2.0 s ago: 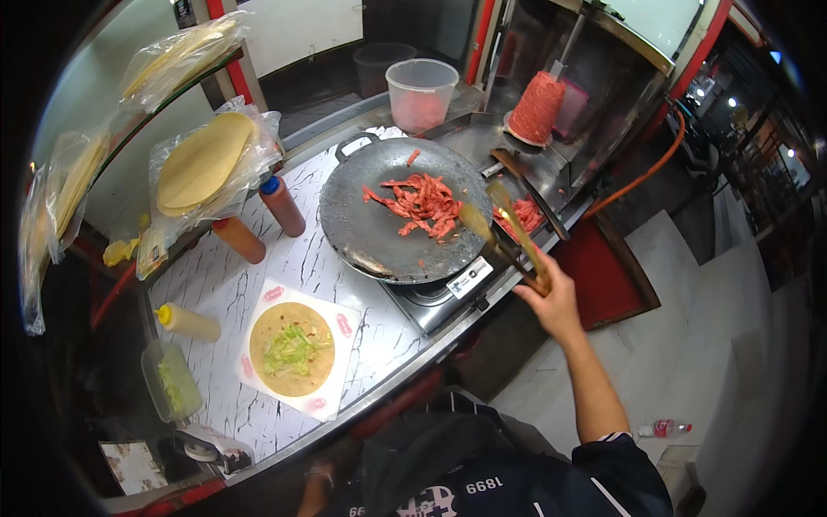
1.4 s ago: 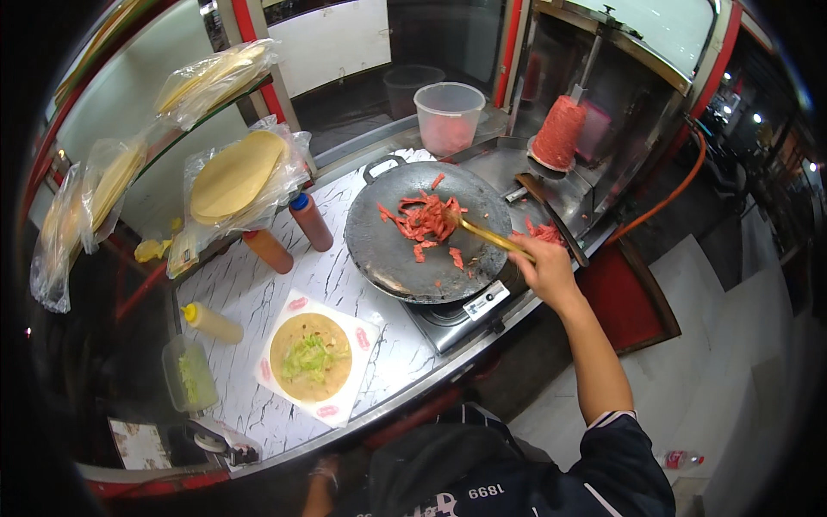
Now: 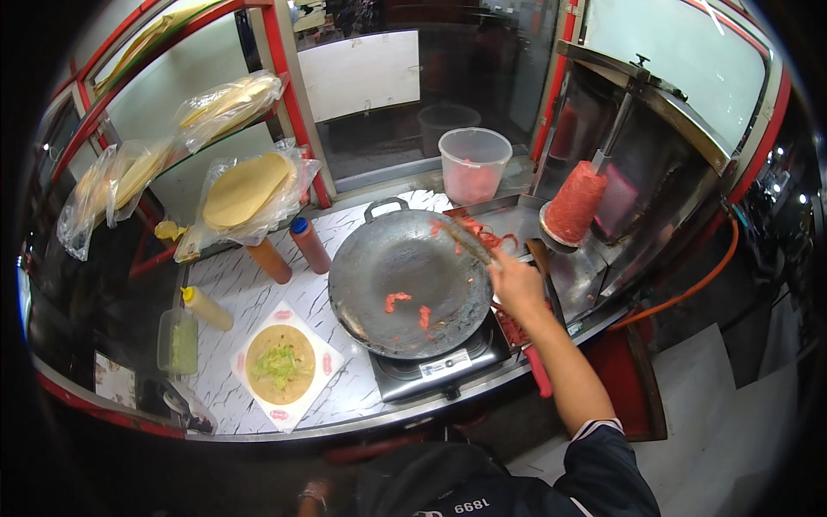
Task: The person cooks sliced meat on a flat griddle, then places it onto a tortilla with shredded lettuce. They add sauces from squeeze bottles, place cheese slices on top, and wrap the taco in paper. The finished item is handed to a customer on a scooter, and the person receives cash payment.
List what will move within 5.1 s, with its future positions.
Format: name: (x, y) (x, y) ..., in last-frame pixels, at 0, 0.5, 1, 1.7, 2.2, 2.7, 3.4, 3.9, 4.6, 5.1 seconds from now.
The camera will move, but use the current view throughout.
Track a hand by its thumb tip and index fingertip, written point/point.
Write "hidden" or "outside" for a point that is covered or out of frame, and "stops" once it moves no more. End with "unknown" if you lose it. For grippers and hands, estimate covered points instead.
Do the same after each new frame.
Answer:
gold metal tongs: (470, 243) (460, 297) (464, 315) (487, 262) (490, 245) (532, 253) (519, 226) (518, 212) (364, 270) (318, 387)
cooked red meat strips: (481, 235) (482, 234) (482, 234) (482, 234) (482, 234) (482, 234) (485, 221) (479, 219) (278, 272) (279, 380)
left hand: (330, 488)/(325, 482) (315, 481)/(315, 479) (316, 478)/(318, 473) (348, 502)/(346, 494) (342, 491)/(339, 489) (345, 504)/(345, 494) (311, 491)/(317, 490) (265, 452)/(271, 449) (240, 396)/(246, 387) (269, 383)/(265, 366)
right hand: (489, 268)/(496, 253) (480, 323)/(483, 301) (495, 346)/(495, 322) (506, 289)/(505, 268) (513, 267)/(513, 249) (548, 272)/(553, 272) (535, 246)/(541, 242) (538, 231)/(541, 222) (406, 321)/(401, 292) (348, 406)/(341, 386)

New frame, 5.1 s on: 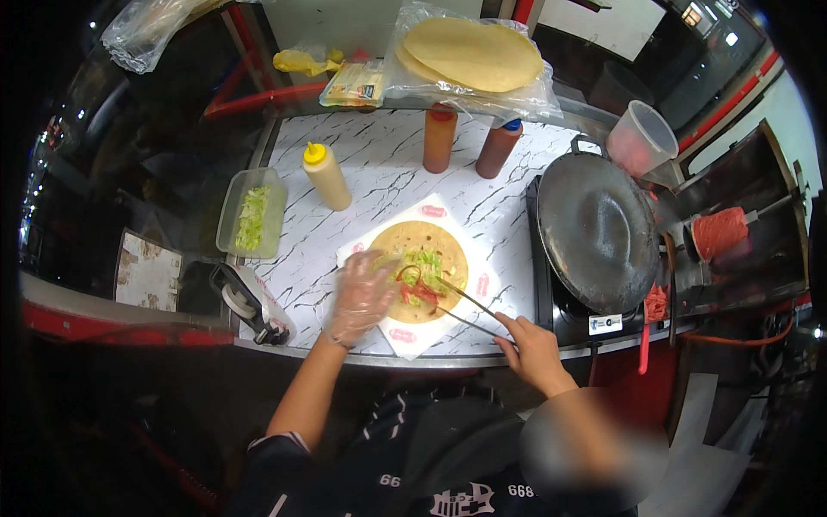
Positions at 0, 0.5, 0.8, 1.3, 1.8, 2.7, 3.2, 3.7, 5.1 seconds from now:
gold metal tongs: (468, 310) (694, 251) (659, 242) (685, 227) (640, 237) (667, 260) (649, 228) (658, 238) (491, 305)
left hand: (391, 290)/(392, 267) (388, 302)/(377, 266) (378, 324)/(364, 293) (369, 367)/(345, 340) (373, 319)/(364, 299) (351, 262)/(349, 260) (330, 283)/(331, 272) (326, 325)/(324, 316) (386, 283)/(389, 269)
right hand: (500, 340)/(501, 316) (695, 289)/(700, 278) (662, 257)/(663, 261) (690, 250)/(692, 240) (668, 282)/(671, 257) (665, 306)/(676, 288) (652, 240)/(654, 240) (664, 257)/(668, 256) (507, 341)/(512, 321)

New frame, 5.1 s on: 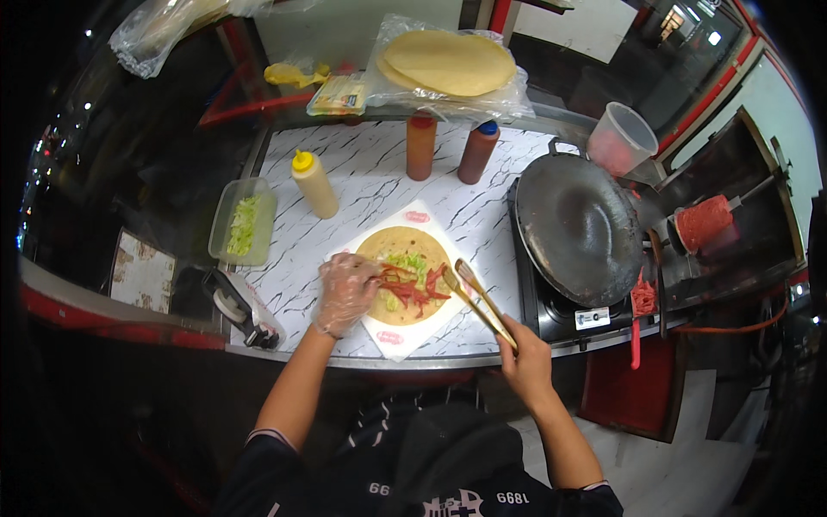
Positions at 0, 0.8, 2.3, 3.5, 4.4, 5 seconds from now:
gold metal tongs: (479, 302) (666, 251) (570, 249) (645, 293) (642, 300) (642, 300)
dark red sauce bottle with blue cap: (478, 153) (478, 153) (478, 153) (478, 153) (496, 158) (451, 229)
left hand: (376, 285)/(379, 271) (330, 260)/(318, 229) (352, 285)/(353, 261) (339, 387)/(346, 373) (295, 418)/(297, 417) (298, 406)/(300, 404)
right hand: (497, 338)/(501, 318) (663, 267)/(664, 267) (602, 290)/(602, 269) (644, 309)/(655, 297) (479, 177)/(512, 165) (451, 262)/(481, 228)

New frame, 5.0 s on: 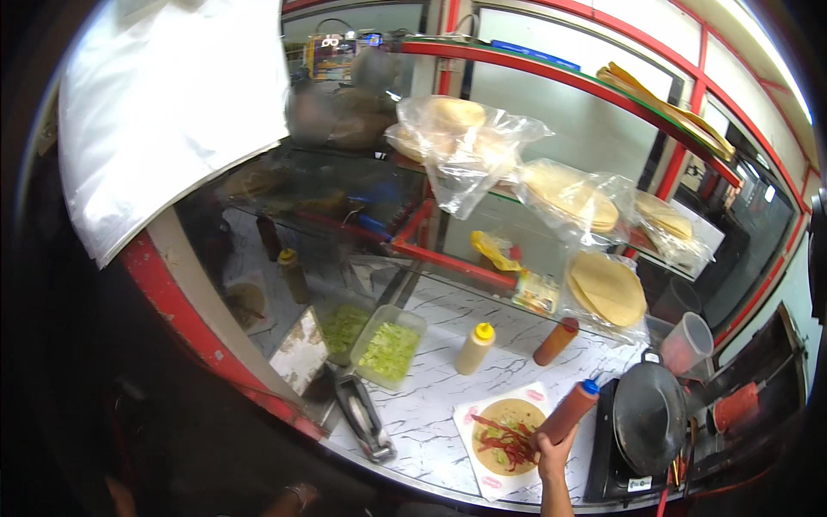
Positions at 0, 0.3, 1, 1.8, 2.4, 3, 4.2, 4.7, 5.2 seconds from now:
dark red sauce bottle with blue cap: (569, 412) (628, 426) (560, 415) (582, 352) stops
orange sauce bottle with red cap: (556, 343) (556, 343) (556, 343) (556, 343) (558, 350) (604, 423) (615, 419) (585, 414) (621, 421)
left hand: (318, 499)/(318, 497) (328, 495)/(326, 490) (303, 504)/(301, 504) (295, 486)/(296, 485) (297, 502)/(294, 503) (320, 497)/(318, 497) (317, 491)/(314, 492) (307, 494)/(304, 497) (307, 497)/(306, 497)
right hand: (547, 434)/(575, 412) (635, 430)/(652, 400) (549, 416)/(569, 401) (590, 357)/(575, 354) (526, 372)/(544, 357) (583, 433)/(602, 412) (604, 427)/(626, 409) (579, 420)/(603, 401) (616, 427)/(644, 398)

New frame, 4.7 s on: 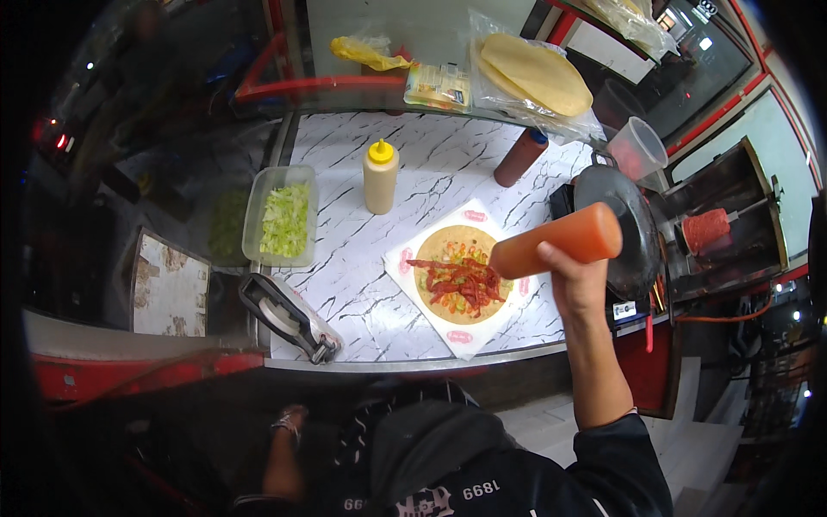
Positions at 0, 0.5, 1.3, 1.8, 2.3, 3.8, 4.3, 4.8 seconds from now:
orange sauce bottle with red cap: (556, 242) (610, 248) (469, 148) stops
mayonnaise bottle with yellow cap: (380, 177) (380, 177) (380, 177) (380, 211) (649, 256) (566, 265) (569, 242) (540, 245)
right hand: (544, 245)/(568, 216) (595, 251)/(620, 210) (482, 157)/(469, 152) (380, 242)/(393, 207) (609, 277)/(626, 231) (566, 264)/(582, 241) (550, 259)/(570, 230) (532, 249)/(551, 220)

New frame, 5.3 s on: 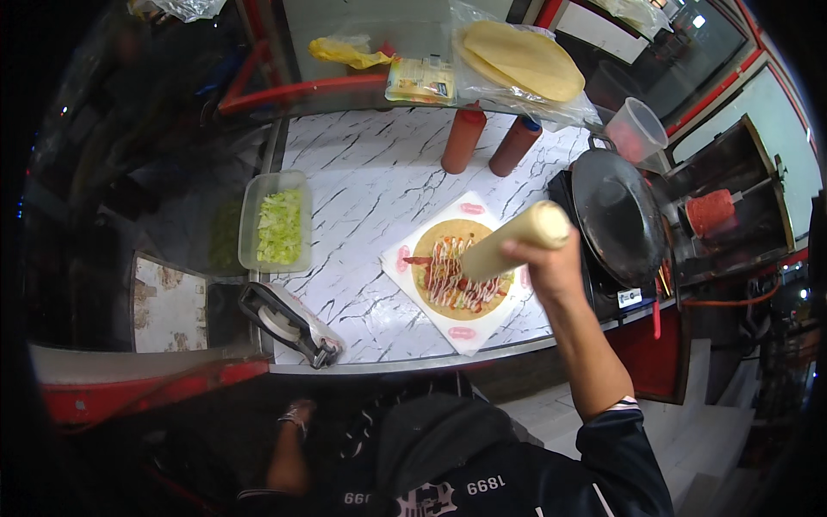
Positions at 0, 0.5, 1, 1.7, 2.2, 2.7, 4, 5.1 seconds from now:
cooked red meat strips: (457, 277) (457, 277) (457, 277) (457, 277) (457, 277) (474, 261) hidden hidden
mayonnaise bottle with yellow cap: (514, 243) (581, 227) (417, 155) stops
tortilla topped with lettuce: (461, 269) (461, 269) (461, 269) (461, 269) (462, 267) (468, 256) (467, 275) (466, 286)
left hand: (311, 407)/(311, 408) (308, 397)/(310, 396) (317, 406)/(318, 402) (395, 278)/(396, 295) (406, 278)/(402, 272) (424, 271)/(418, 271) (447, 290)/(458, 272) (448, 304)/(462, 284)
right hand: (508, 248)/(524, 215) (582, 224)/(610, 180) (431, 146)/(415, 144) (519, 281)/(520, 265) (520, 288)/(527, 268) (505, 240)/(508, 221) (617, 344)/(590, 315) (460, 353)/(458, 339)

